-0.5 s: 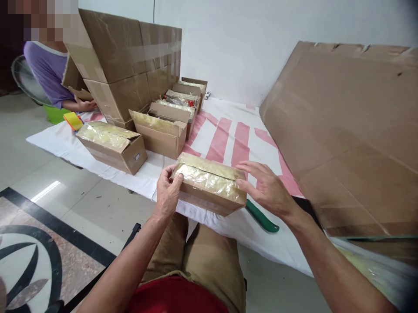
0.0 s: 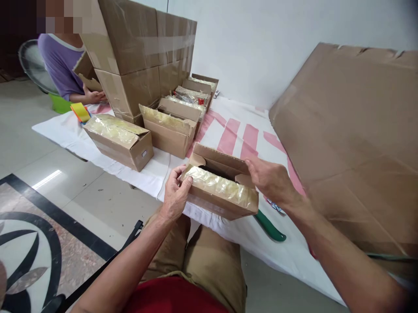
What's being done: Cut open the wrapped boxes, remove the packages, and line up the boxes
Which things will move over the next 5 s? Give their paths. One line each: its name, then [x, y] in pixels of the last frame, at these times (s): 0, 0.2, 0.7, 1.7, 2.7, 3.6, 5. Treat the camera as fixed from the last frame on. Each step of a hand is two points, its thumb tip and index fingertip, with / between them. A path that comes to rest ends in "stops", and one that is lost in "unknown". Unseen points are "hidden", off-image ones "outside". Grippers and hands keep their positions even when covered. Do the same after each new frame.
taped cardboard box with white label: [120, 141] [120, 141] [120, 141] [120, 138] [96, 134] stops
small green and white package: hidden hidden [207, 191] hidden [208, 192] [240, 165] [146, 155]
left hand: [194, 175]/[188, 168] [191, 175]/[185, 170] [180, 193]/[184, 197] [160, 159]/[167, 160] [192, 201]/[206, 204] [216, 163]/[212, 137] [137, 158]/[138, 150]
right hand: [248, 163]/[245, 169] [245, 154]/[243, 158] [231, 188]/[233, 194] [260, 210]/[255, 209] [220, 194]/[222, 199] [261, 175]/[250, 160] [154, 158]/[158, 148]

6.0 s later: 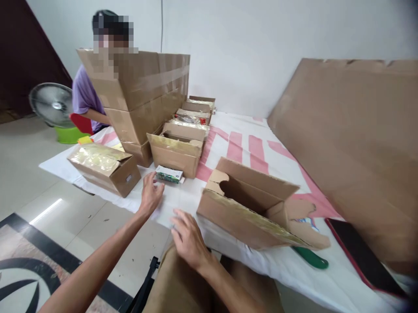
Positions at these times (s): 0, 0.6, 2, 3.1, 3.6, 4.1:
taped cardboard box: [251, 209] [259, 214] [166, 184] [169, 179] hidden hidden
left hand: [163, 184]/[158, 172] [222, 214]/[212, 196] [170, 212]/[146, 195] [179, 206]/[155, 190] unknown
right hand: [176, 229]/[168, 221] [272, 245]/[271, 235] [202, 206]/[200, 200] [195, 216]/[190, 198] [199, 212]/[194, 197] [199, 212]/[194, 198]

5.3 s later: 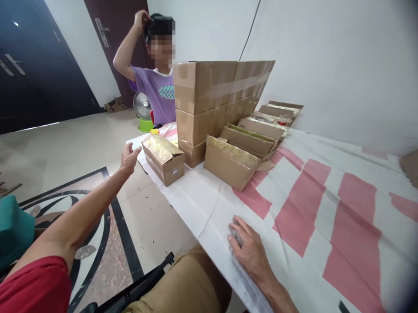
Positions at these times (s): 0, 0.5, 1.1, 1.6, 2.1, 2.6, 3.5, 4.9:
taped cardboard box with white label: [163, 158] [165, 160] [258, 245] [283, 265] [278, 260] [261, 254] [270, 256] [286, 261]
green utility knife: [344, 307] [344, 307] [344, 307] outside outside [262, 227] outside outside
left hand: [141, 147]/[134, 142] [150, 147]/[145, 151] [222, 234]/[214, 218] [235, 229]/[229, 199] [236, 226]/[241, 208] [230, 227]/[240, 207] [228, 226]/[237, 208] [246, 239]/[271, 233]
right hand: [231, 234]/[227, 225] [171, 178]/[180, 162] [293, 299]/[305, 272] outside outside [265, 234]/[265, 237] outside [324, 228]/[321, 232]

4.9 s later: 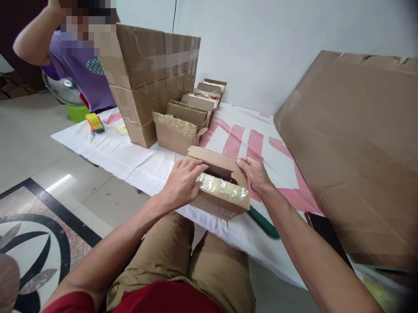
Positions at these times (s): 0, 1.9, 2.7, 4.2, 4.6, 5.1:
purple tissue pack: hidden hidden [247, 201] [151, 132] [168, 149] [167, 149]
left hand: [194, 180]/[207, 171] [188, 190]/[183, 170] [218, 213]/[215, 155] [144, 142]/[143, 138] [160, 153]/[161, 148] [160, 153]/[159, 147]

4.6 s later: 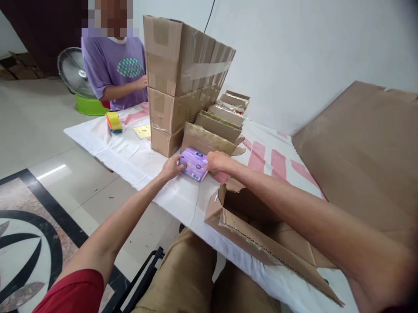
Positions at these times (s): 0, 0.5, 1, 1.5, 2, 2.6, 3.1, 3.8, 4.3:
taped cardboard box with white label: [265, 230] [265, 230] [265, 230] [270, 226] [215, 198] [192, 175] [187, 171] [186, 171] hidden
left hand: [184, 166]/[185, 161] [183, 166]/[181, 158] [187, 197]/[187, 180] [239, 222]/[226, 192] [183, 200]/[174, 179] [170, 168]/[166, 158] [177, 195]/[159, 176] [189, 198]/[169, 180] unknown
right hand: [206, 170]/[206, 165] [207, 166]/[207, 161] [366, 242]/[356, 225] [291, 264]/[297, 229] [239, 230]/[247, 201] [202, 205]/[212, 187] [200, 205]/[206, 190] [224, 203]/[223, 194] [225, 204]/[223, 194]

